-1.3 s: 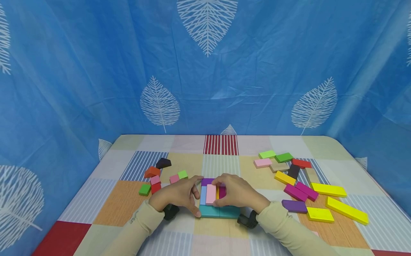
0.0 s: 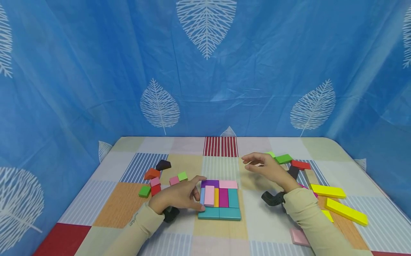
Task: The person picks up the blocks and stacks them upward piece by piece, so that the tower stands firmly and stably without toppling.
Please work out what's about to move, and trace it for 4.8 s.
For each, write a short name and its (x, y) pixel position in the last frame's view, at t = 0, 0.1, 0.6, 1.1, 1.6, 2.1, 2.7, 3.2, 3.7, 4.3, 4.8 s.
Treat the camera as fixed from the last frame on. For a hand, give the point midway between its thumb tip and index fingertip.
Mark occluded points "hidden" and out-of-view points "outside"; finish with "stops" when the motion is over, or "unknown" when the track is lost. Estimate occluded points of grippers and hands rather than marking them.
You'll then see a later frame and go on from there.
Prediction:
light pink block: hidden hidden (261, 165) (258, 167) (255, 173) (255, 175) (237, 186) (230, 195) stops
right hand: (245, 164) (251, 161) (268, 164) (265, 167) (260, 178) (256, 177) (239, 188) (231, 197) (232, 199) (236, 191) (267, 185)

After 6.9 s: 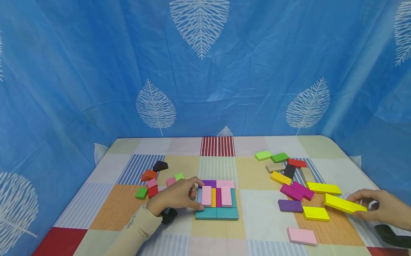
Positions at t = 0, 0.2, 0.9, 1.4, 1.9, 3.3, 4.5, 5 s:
long yellow block: hidden (340, 201) (309, 191) (286, 188) (266, 187) (220, 187) (216, 188) (216, 187)

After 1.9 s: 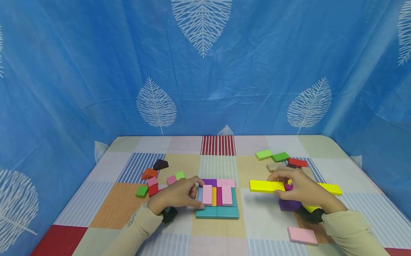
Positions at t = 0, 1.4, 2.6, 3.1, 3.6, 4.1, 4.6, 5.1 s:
long yellow block: (267, 186) (221, 186) (217, 187) stops
right hand: (272, 189) (227, 188) (222, 189) (222, 189) (229, 183) (260, 178) (296, 177) (326, 179)

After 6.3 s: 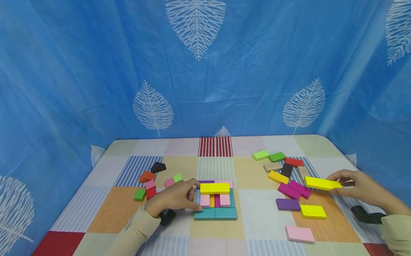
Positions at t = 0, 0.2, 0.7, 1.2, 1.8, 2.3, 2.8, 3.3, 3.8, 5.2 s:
long yellow block: (323, 184) (318, 183) (300, 184) (274, 188) (248, 192) (232, 197) (220, 198) (215, 199) stops
right hand: (333, 187) (328, 186) (310, 187) (283, 191) (258, 196) (242, 199) (229, 200) (223, 202) (223, 202) (231, 192)

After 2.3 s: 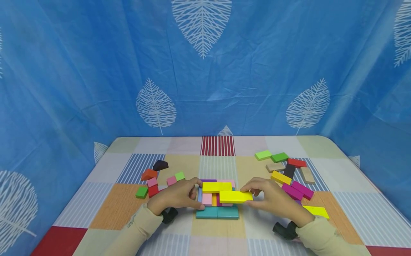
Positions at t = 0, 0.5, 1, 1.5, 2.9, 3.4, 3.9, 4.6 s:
long yellow block: (236, 197) (223, 198) (218, 198) stops
right hand: (245, 199) (232, 200) (226, 202) (226, 201) (233, 192) (263, 174) (285, 177) (277, 180)

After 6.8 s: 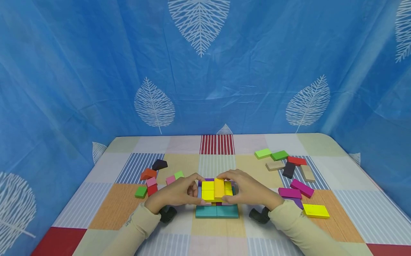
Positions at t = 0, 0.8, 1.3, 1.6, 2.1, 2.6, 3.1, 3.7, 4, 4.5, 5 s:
plain wooden block: (275, 166) (275, 166) (275, 166) (275, 166) (275, 166) (275, 165) (273, 167) (266, 171) (264, 172) (249, 170) (235, 179)
left hand: (206, 194) (206, 194) (206, 193) (206, 193) (207, 194) (211, 190) stops
right hand: (221, 190) (215, 190) (215, 190) (226, 177) (262, 160) (282, 164) (280, 168) (269, 174) (267, 174) (251, 173) (237, 181)

